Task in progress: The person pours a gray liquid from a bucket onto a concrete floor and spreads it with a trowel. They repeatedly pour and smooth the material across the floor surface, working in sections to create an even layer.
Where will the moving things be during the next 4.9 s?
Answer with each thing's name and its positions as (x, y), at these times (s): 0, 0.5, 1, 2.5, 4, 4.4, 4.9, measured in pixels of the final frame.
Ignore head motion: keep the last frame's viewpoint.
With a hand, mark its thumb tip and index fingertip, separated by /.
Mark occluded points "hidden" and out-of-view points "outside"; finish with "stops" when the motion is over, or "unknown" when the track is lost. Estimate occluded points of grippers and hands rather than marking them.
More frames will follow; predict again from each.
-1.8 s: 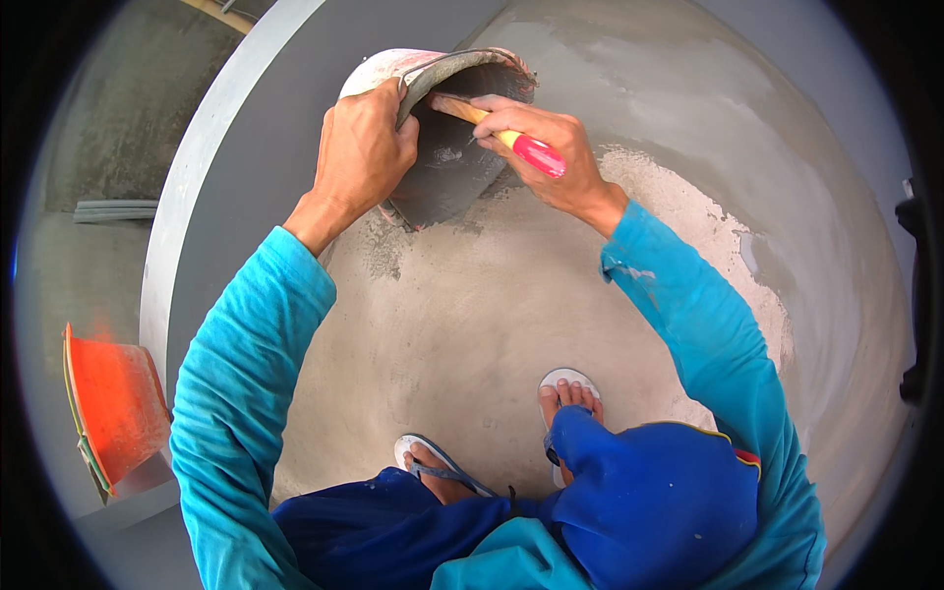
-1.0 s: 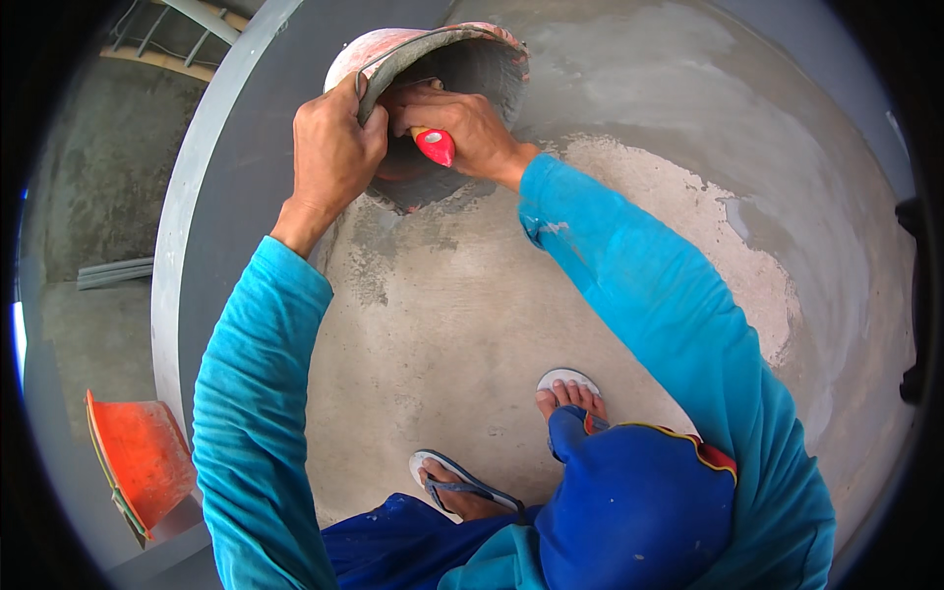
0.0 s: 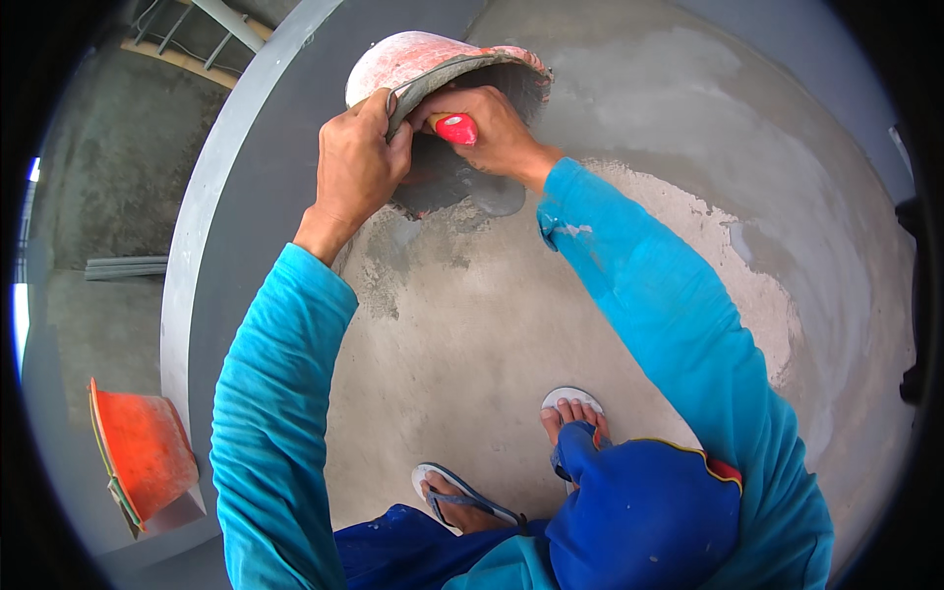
cement-stained bucket with wire handle: (445, 106) (428, 91) (422, 90) (361, 127) (311, 393) (304, 407) (297, 409)
wide brush with red-tipped wooden handle: (440, 125) (448, 113) (447, 124) (512, 153) (443, 151) (352, 243) (367, 195)
left hand: (399, 124)/(386, 114) (392, 126)/(378, 114) (391, 134)/(377, 121) (323, 140)/(305, 136) (268, 430)/(267, 420) (268, 441)/(265, 429) (263, 445)/(261, 436)
right hand: (432, 130)/(418, 120) (447, 113)/(430, 106) (459, 138)/(445, 134) (513, 161)/(512, 154) (435, 160)/(438, 146) (341, 248)/(357, 246) (356, 190)/(366, 181)

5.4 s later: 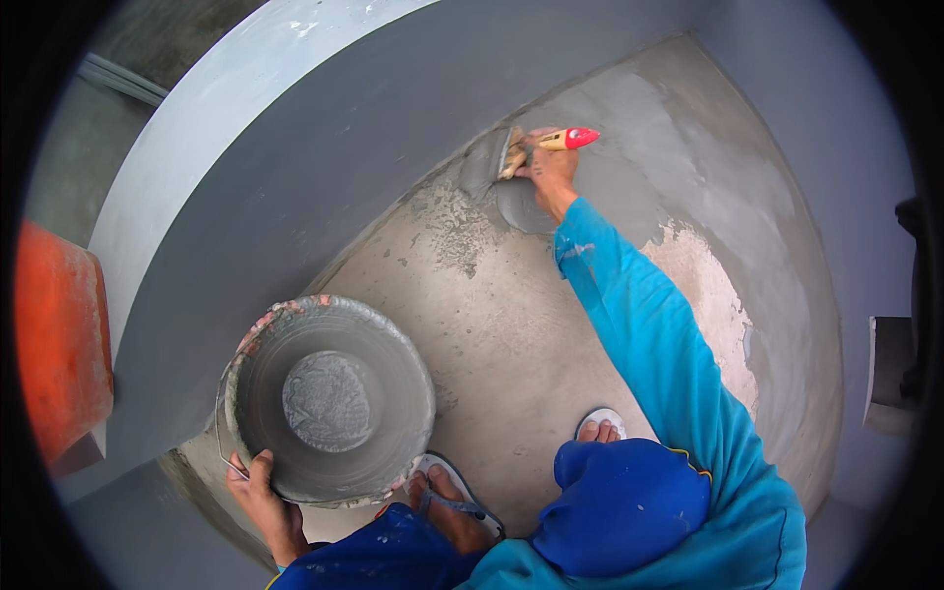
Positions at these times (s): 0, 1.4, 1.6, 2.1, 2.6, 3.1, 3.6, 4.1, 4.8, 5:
cement-stained bucket with wire handle: (329, 400) (305, 423) (299, 421) (304, 426) (324, 408) (327, 408) (315, 414) (323, 398) (326, 412) (338, 406)
wide brush with red-tipped wooden handle: (531, 147) (488, 185) (537, 150) (480, 188) (482, 196) (577, 121) (641, 102) (455, 228) (763, 265) (729, 221)
left hand: (263, 455)/(251, 438) (252, 479)/(242, 459) (248, 480)/(238, 460) (250, 481)/(239, 460) (260, 457)/(252, 440) (244, 450)/(257, 442) (213, 458)/(236, 443) (219, 445)/(239, 429) (229, 463)/(245, 444) (239, 458)/(255, 442)
right hand: (520, 138)/(531, 134) (491, 181)/(459, 177) (542, 155)/(528, 137) (483, 188)/(462, 186) (496, 200)/(491, 191) (585, 127)/(572, 114) (634, 97)/(642, 96) (458, 236)/(446, 222) (763, 256)/(767, 256) (731, 227)/(730, 220)

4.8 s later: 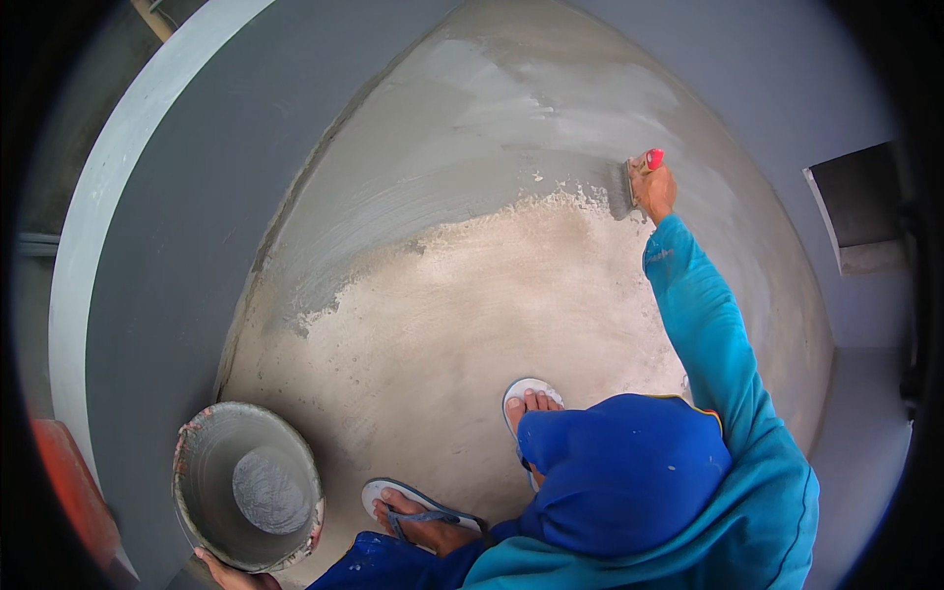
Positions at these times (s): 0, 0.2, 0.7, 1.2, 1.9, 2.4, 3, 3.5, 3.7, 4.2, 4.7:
cement-stained bucket with wire handle: (251, 487) (254, 479) (251, 468) (256, 459) (256, 459) (255, 424) (261, 408) (247, 361) (253, 344) (240, 327) (256, 317)
wide brush with red-tipped wooden handle: (636, 177) (567, 149) (531, 105) (348, 226) (498, 174) (578, 91) (378, 152) (535, 31) (464, 54) (532, 12) (464, 29)
left hand: (195, 548)/(206, 531) (196, 542)/(208, 527) (187, 526)/(199, 509) (185, 516)/(200, 499) (186, 516)/(207, 511) (174, 482)/(194, 474) (157, 477)/(176, 451) (130, 397)/(156, 404) (128, 364)/(155, 375) (105, 325)/(130, 349) (119, 305)/(145, 336)
right hand: (632, 166)/(637, 165) (572, 153)/(569, 146) (526, 98)/(529, 93) (356, 225)/(351, 223) (501, 179)/(495, 169) (574, 87)/(577, 82) (382, 161)/(380, 159) (528, 31)/(524, 27) (469, 58)/(461, 53) (527, 9)/(530, 7) (461, 31)/(461, 26)

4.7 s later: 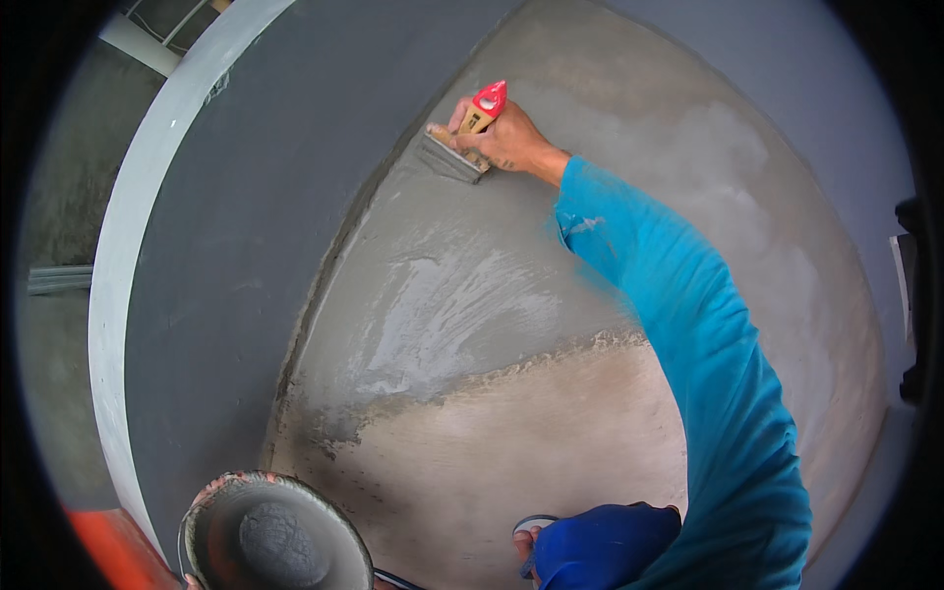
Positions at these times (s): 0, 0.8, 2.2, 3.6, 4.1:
cement-stained bucket with wire handle: (276, 541) (268, 554) outside outside outside
wide brush with red-tipped wooden handle: (466, 133) (300, 402) (758, 360) (325, 517) (797, 386)
left hand: (188, 572)/(204, 561) (181, 575)/(198, 568) outside outside outside
right hand: (461, 140)/(461, 128) (300, 402)/(298, 405) (749, 355)/(752, 349) (329, 513)/(325, 515) (794, 378)/(791, 378)

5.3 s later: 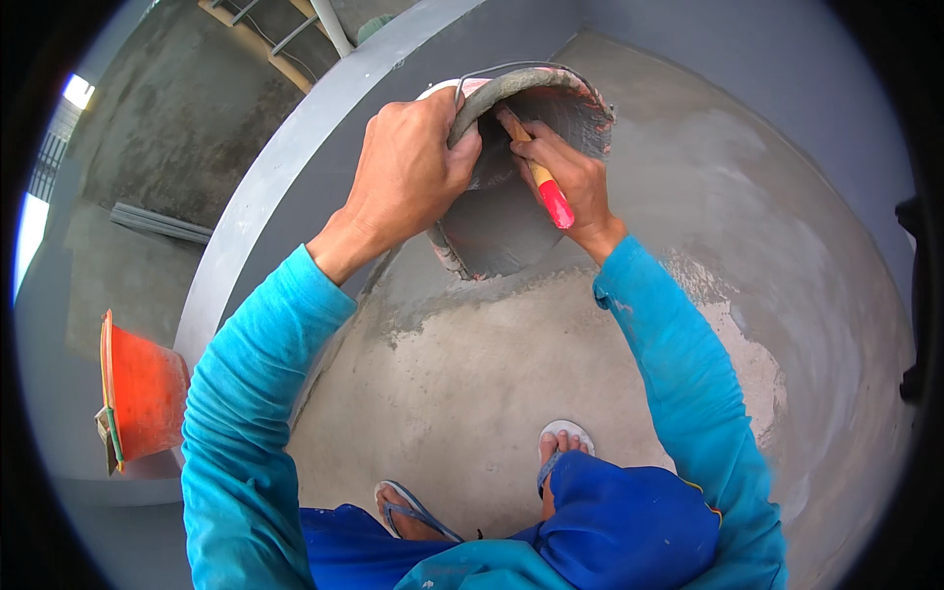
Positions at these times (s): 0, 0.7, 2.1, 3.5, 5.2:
cement-stained bucket with wire handle: (516, 170) (645, 144) (434, 276) (422, 305) (420, 305)
wide brush with red-tipped wooden handle: (534, 162) (644, 162) (755, 226) (806, 266) (813, 320)
left hand: (466, 135)/(450, 126) (634, 125)/(638, 108) (355, 264)/(347, 243) (337, 291)/(326, 311) (328, 292)/(321, 286)
right hand: (519, 160)/(514, 147) (626, 150)/(626, 145) (753, 227)/(752, 220) (804, 261)/(806, 260) (812, 319)/(815, 317)

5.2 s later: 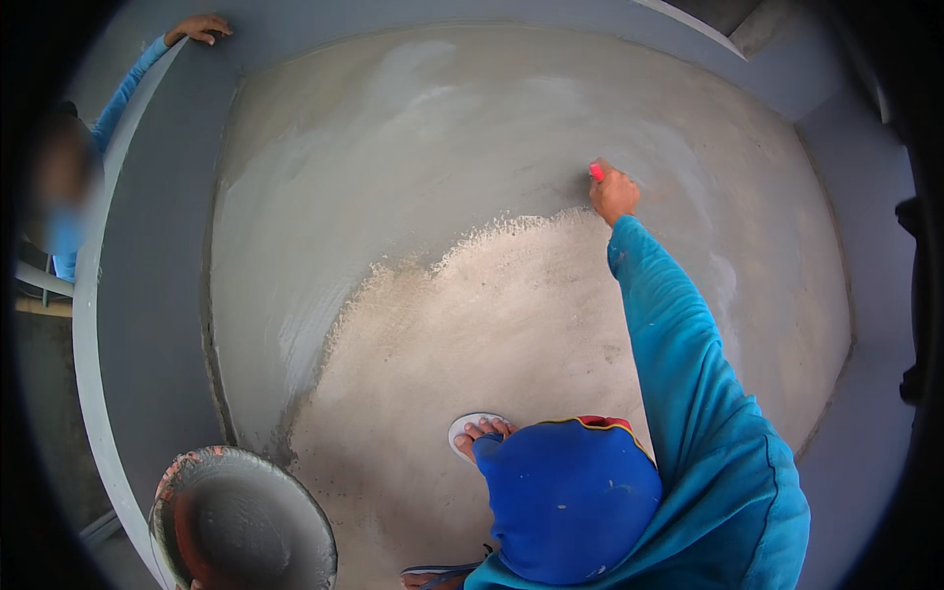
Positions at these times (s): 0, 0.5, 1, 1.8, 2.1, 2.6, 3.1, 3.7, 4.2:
cement-stained bucket with wire handle: (243, 528) (212, 509) (229, 511) (275, 500) (241, 529) (234, 535) (211, 542) (220, 566) outside
wide brush with red-tipped wooden handle: (594, 176) (504, 225) (588, 197) (564, 213) (554, 191) (276, 317) (477, 113) (209, 379) (231, 278)
left hand: (194, 582)/(190, 575) outside/(176, 588) outside/(177, 583) (215, 581)/(199, 575) (194, 588)/(186, 576) (185, 581)/(181, 568) (169, 579)/(167, 575) outside outside
right hand: (593, 175)/(595, 170) (501, 230)/(499, 218) (584, 199)/(585, 191) (561, 223)/(558, 209) (554, 199)/(549, 186) (284, 321)/(281, 313) (458, 114)/(464, 112) (200, 370)/(206, 362) (233, 280)/(225, 274)

